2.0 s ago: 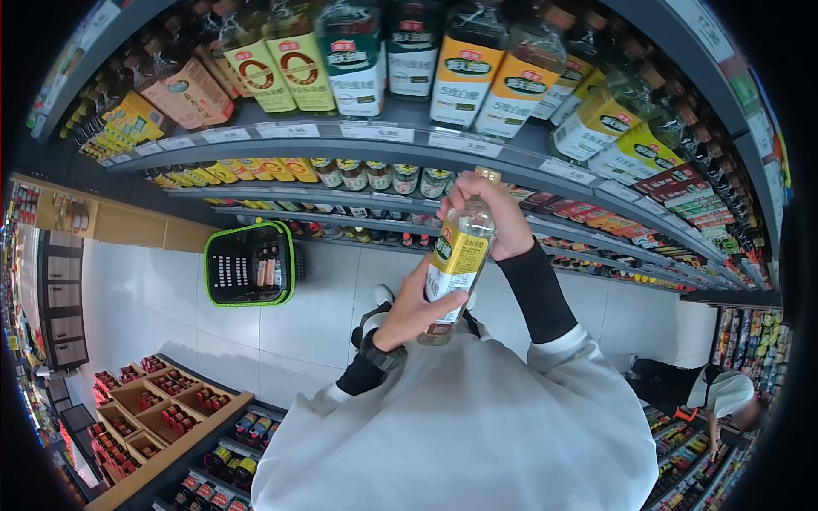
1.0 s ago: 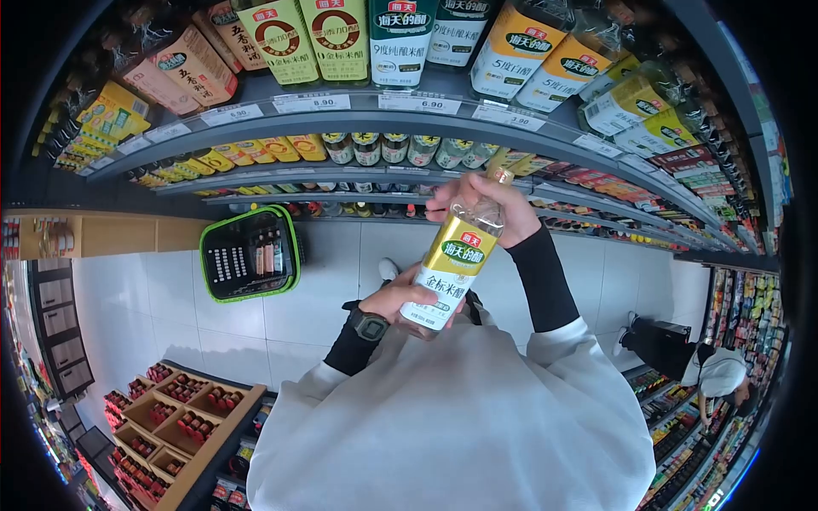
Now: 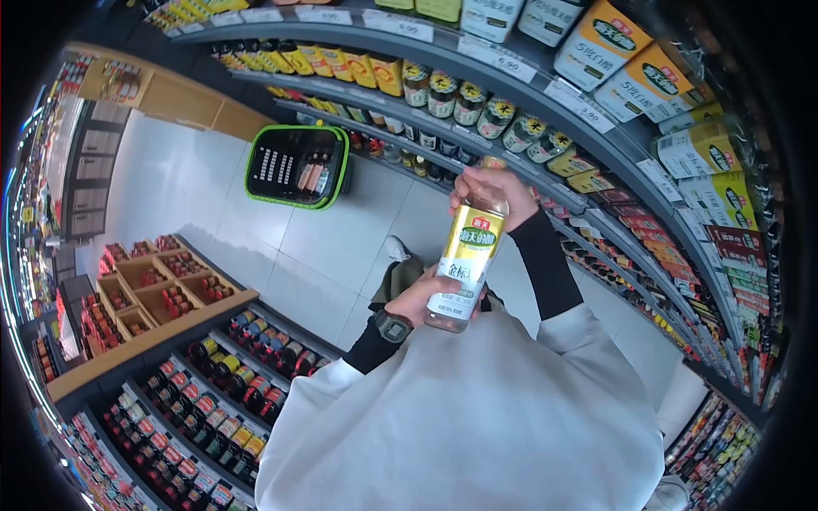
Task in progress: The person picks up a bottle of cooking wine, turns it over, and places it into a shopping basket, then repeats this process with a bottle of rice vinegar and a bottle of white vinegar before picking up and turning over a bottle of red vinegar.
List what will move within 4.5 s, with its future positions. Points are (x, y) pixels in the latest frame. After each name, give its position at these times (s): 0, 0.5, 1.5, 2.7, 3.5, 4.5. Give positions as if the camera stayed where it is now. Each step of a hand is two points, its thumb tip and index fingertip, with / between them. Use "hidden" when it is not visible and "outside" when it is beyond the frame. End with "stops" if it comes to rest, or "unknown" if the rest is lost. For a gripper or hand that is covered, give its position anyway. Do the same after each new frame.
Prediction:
clear rice vinegar bottle with yellow and white label: (468, 253) (346, 244) (310, 150) (245, 156) (257, 160) (326, 170)
left hand: (456, 283)/(481, 268) (353, 278)/(387, 260) (289, 172)/(345, 171) (275, 183)/(281, 170) (273, 180)/(262, 162) (308, 173)/(309, 174)
right hand: (468, 169)/(469, 185) (377, 134)/(338, 160) (322, 91)/(325, 105) (263, 126)/(267, 131) (287, 136)/(288, 144) (333, 151)/(333, 156)

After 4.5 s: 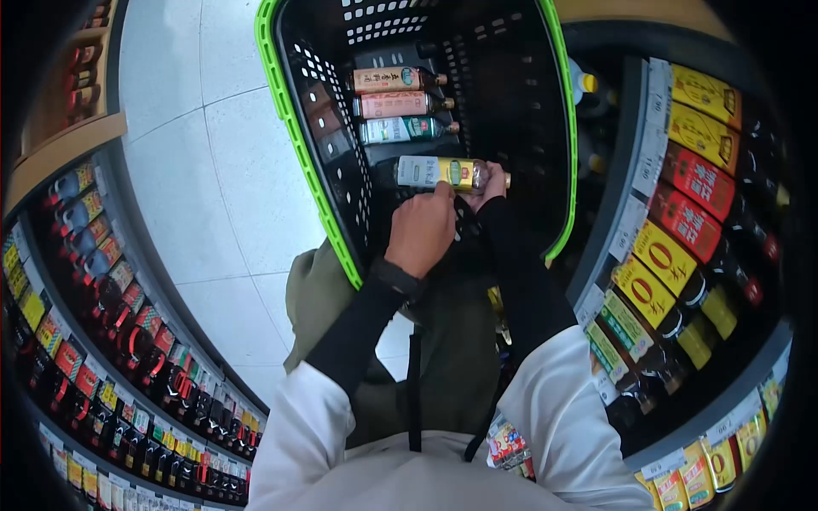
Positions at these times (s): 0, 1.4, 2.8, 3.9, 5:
clear rice vinegar bottle with yellow and white label: (444, 172) (411, 156) outside hidden hidden
left hand: (449, 203)/(444, 200) (477, 195)/(471, 183) outside (439, 505)/(428, 498) (465, 471)/(455, 463)
right hand: (489, 162)/(474, 160) (447, 145)/(439, 152) outside outside outside

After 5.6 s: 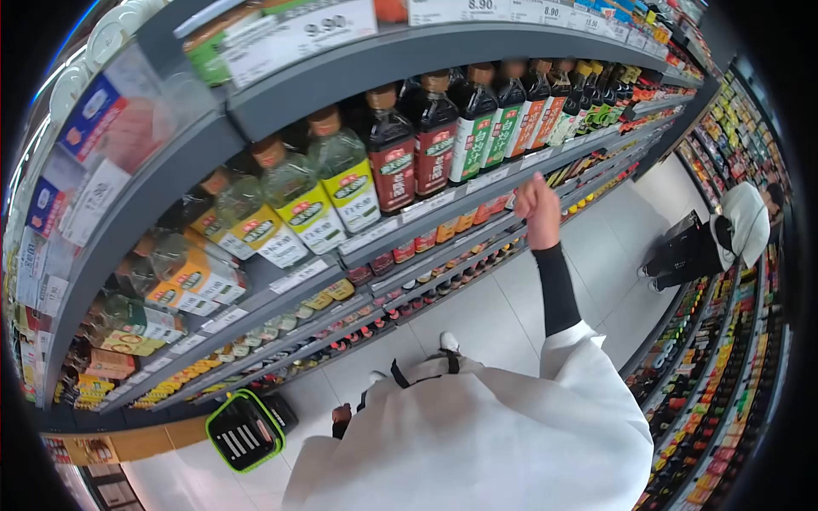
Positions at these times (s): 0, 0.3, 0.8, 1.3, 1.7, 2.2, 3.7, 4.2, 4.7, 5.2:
left hand: (350, 408)/(349, 407) (383, 373)/(383, 380) (397, 400)/(398, 406) (414, 398)/(417, 402) (429, 394)/(431, 398) (479, 341)/(477, 348) (489, 378)/(490, 381) (491, 377)/(492, 381) (492, 375)/(493, 379) (494, 384)/(495, 387)
right hand: (539, 173)/(537, 204) (583, 125)/(582, 153) (586, 101)/(578, 94) (561, 75)/(556, 64) (584, 125)/(575, 123) (582, 208)/(578, 210) (516, 183)/(515, 180) (503, 180)/(500, 169) (519, 188)/(517, 179) (518, 196)/(515, 183)

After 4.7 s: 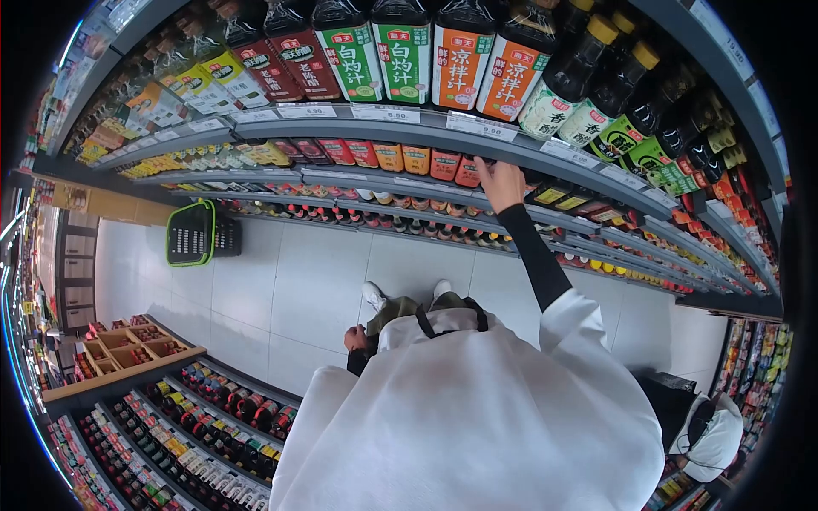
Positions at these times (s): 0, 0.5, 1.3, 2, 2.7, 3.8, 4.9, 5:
red vinegar bottle with salmon label: (468, 171) (468, 171) (468, 171) (446, 174) (433, 191) (262, 246) (235, 262) (236, 262)
left hand: (360, 324)/(361, 329) (353, 332)/(355, 336) (376, 247)/(384, 252) (421, 170)/(444, 185) (419, 173)/(439, 187) (235, 282)/(273, 263) (211, 292)/(244, 280) (212, 292)/(244, 279)
right hand: (478, 164)/(489, 156) (458, 167)/(467, 151) (443, 140)/(460, 131) (426, 156)/(451, 160) (404, 203)/(404, 196) (239, 181)/(239, 196) (221, 193)/(216, 213) (220, 193)/(216, 213)

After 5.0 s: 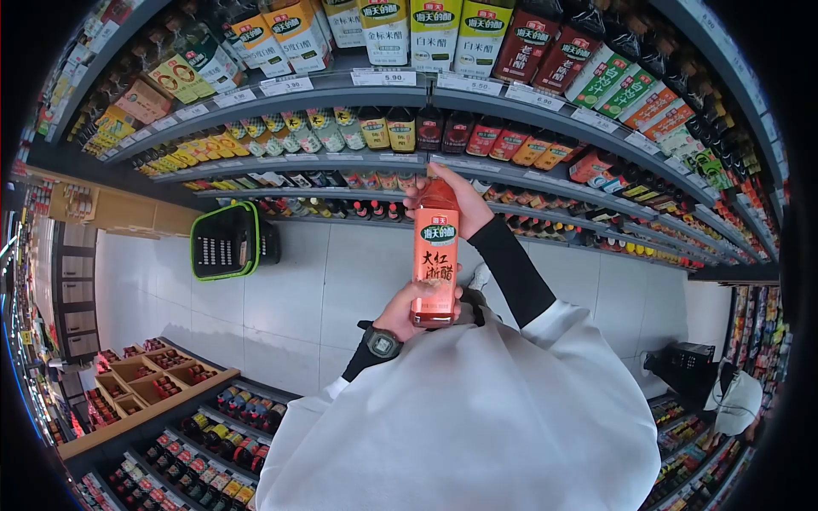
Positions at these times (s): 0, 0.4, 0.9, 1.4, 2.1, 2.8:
red vinegar bottle with salmon label: (436, 252) (439, 254) (425, 260) (421, 260) (431, 261) (435, 246)
left hand: (431, 290)/(457, 271) (436, 295)/(460, 272) (425, 300)/(448, 273) (423, 302)/(442, 281) (403, 274)/(458, 277) (441, 265)/(446, 263)
right hand: (436, 162)/(424, 187) (440, 163)/(429, 188) (425, 164)/(416, 191) (420, 165)/(411, 193) (430, 157)/(428, 193) (433, 155)/(431, 181)

